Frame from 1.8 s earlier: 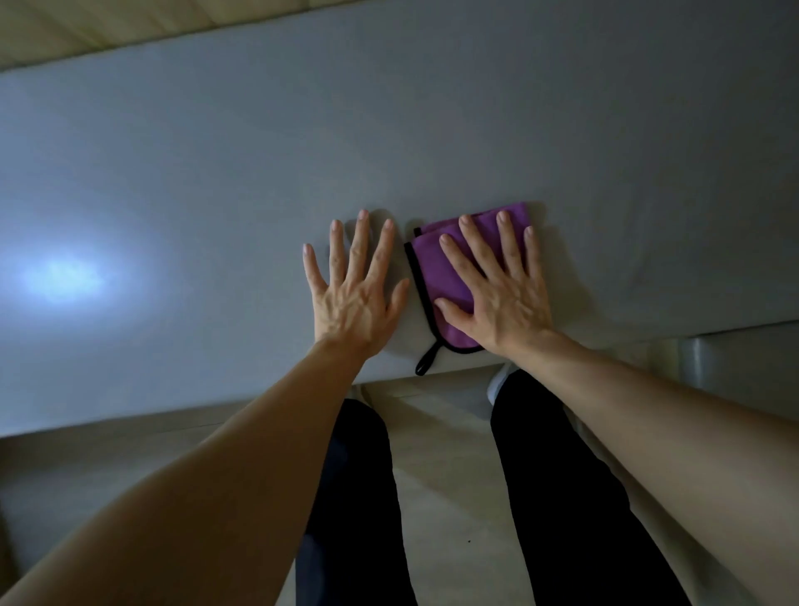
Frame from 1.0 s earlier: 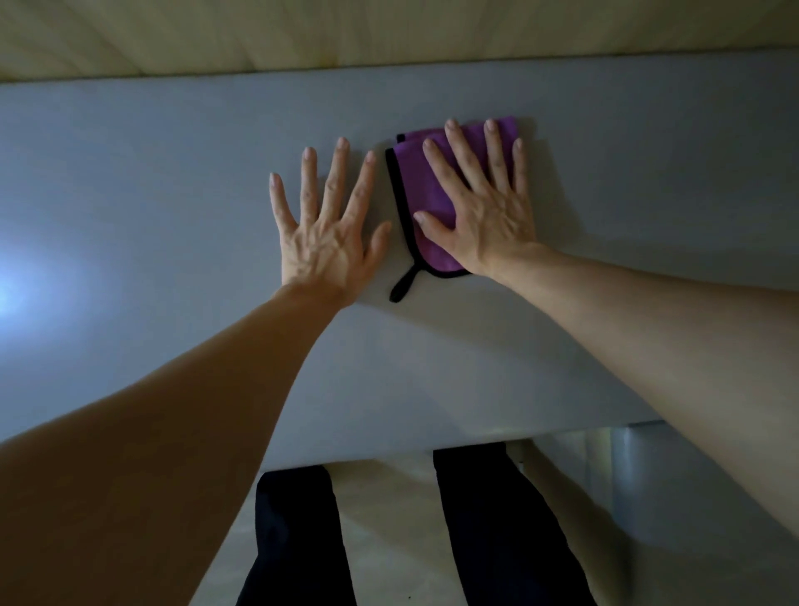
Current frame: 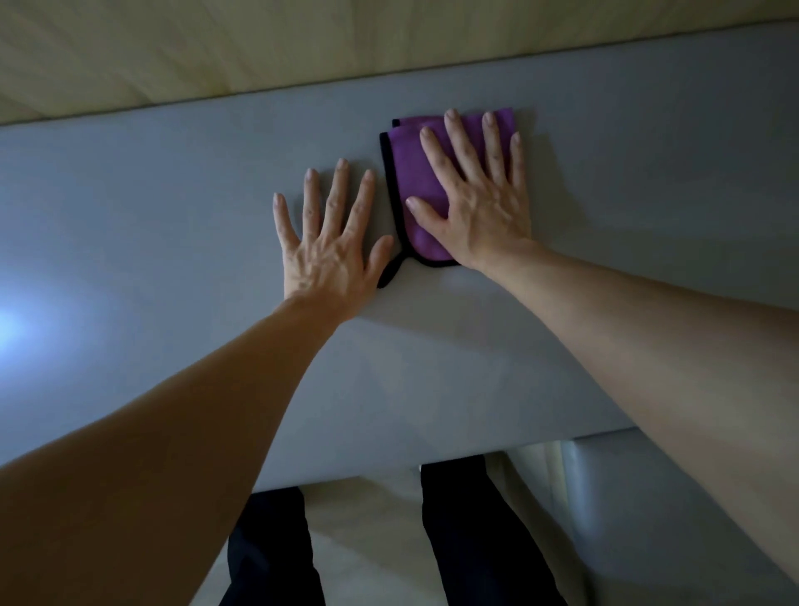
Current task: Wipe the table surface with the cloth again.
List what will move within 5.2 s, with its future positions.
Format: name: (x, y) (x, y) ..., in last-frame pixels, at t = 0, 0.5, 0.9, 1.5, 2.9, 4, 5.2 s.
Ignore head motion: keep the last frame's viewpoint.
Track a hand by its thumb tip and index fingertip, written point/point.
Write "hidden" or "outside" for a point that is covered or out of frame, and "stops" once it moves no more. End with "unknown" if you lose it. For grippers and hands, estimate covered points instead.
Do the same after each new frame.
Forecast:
purple cloth with black trim: (454, 186) (493, 278) (481, 336) (486, 383) (649, 219) (760, 138) outside
left hand: (386, 236)/(363, 175) (416, 310)/(389, 248) (405, 378)/(382, 315) (419, 401)/(394, 343) (582, 206)/(581, 138) (700, 147)/(713, 84) outside
right hand: (414, 202)/(433, 132) (455, 294)/(475, 227) (442, 351)/(464, 286) (453, 404)/(463, 336) (607, 223)/(643, 161) (728, 138)/(767, 79) outside

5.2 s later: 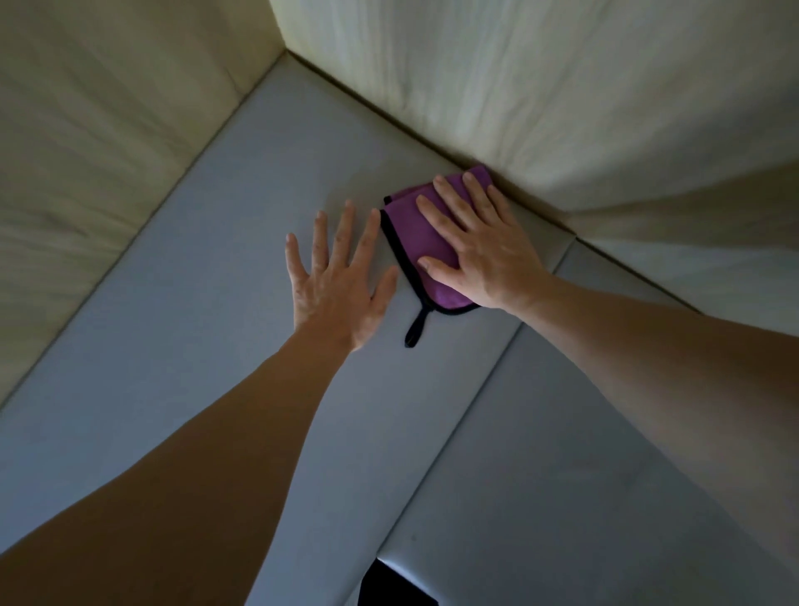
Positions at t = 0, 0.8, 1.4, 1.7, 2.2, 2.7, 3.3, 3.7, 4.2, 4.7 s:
purple cloth with black trim: (449, 240) (443, 328) (423, 359) (397, 386) (348, 430) (284, 482) (142, 499) (57, 524) outside outside
left hand: (390, 265)/(368, 209) (360, 350)/(337, 296) (350, 383)/(322, 332) (330, 398)/(305, 346) (263, 460)/(239, 407) (189, 538)/(162, 485) (36, 605)/outside outside outside outside
right hand: (424, 261)/(426, 200) (404, 341)/(424, 280) (384, 375)/(399, 310) (358, 402)/(376, 336) (307, 446)/(325, 378) (243, 502)/(258, 432) (99, 530)/(108, 454) (18, 559)/(13, 484) outside outside

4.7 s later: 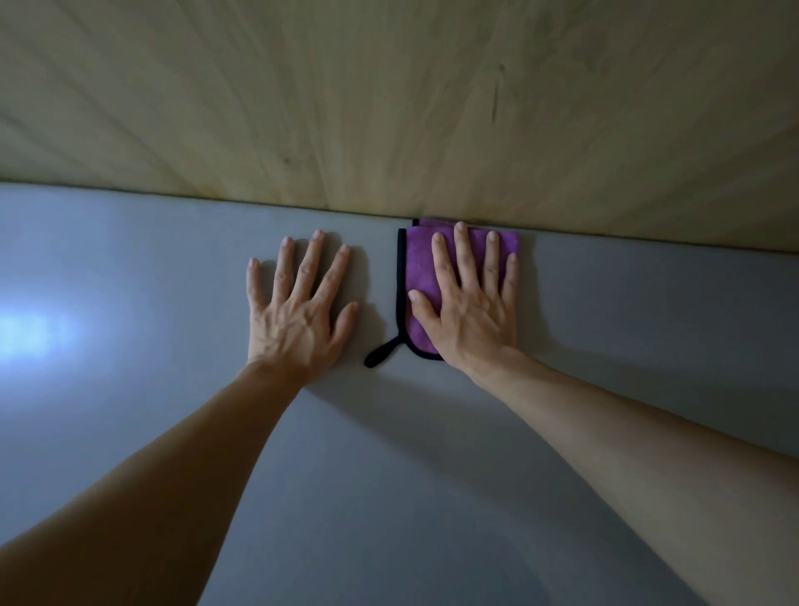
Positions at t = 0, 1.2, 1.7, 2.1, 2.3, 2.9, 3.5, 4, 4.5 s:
purple cloth with black trim: (457, 291) (344, 281) (343, 285) (300, 276) (266, 271) (160, 254) (68, 243) outside outside
left hand: (354, 303)/(340, 247) (251, 293)/(227, 239) (245, 289)/(230, 244) (192, 280)/(202, 241) (129, 265)/(142, 226) outside outside outside outside
right hand: (415, 292)/(442, 239) (299, 290)/(323, 228) (299, 291)/(324, 230) (251, 274)/(292, 219) (216, 264)/(262, 213) (107, 251)/(152, 198) (12, 239)/(65, 188) outside outside

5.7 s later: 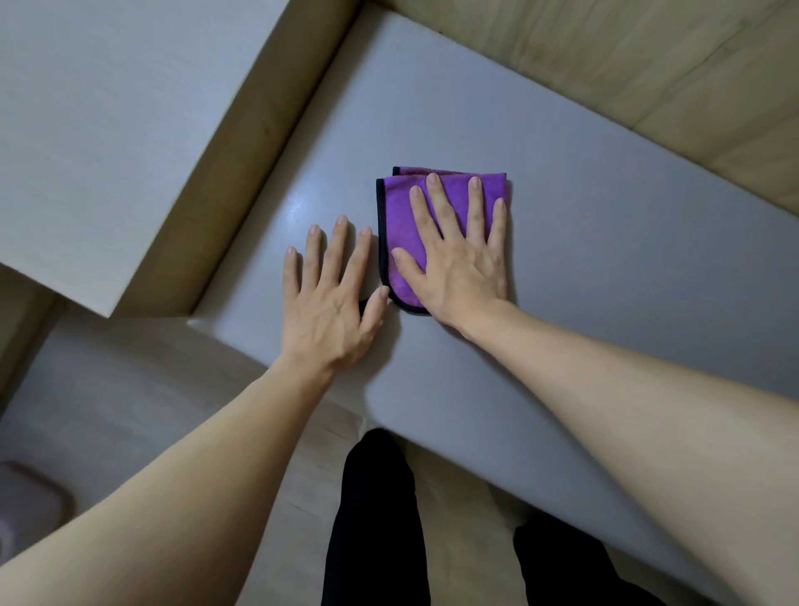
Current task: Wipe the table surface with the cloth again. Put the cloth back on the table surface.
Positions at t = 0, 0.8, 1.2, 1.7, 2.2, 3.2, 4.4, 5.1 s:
purple cloth with black trim: (443, 241) (514, 330) (581, 358) (610, 374) (648, 358) outside outside (22, 129)
left hand: (382, 287)/(359, 236) (458, 314)/(449, 258) (550, 307)/(549, 259) (582, 311)/(570, 293) (646, 294)/(622, 289) outside outside outside
right hand: (401, 247)/(425, 189) (473, 335)/(500, 278) (537, 360)/(573, 304) (632, 339)/(655, 305) (703, 325)/(700, 323) outside outside (81, 56)/(117, 53)

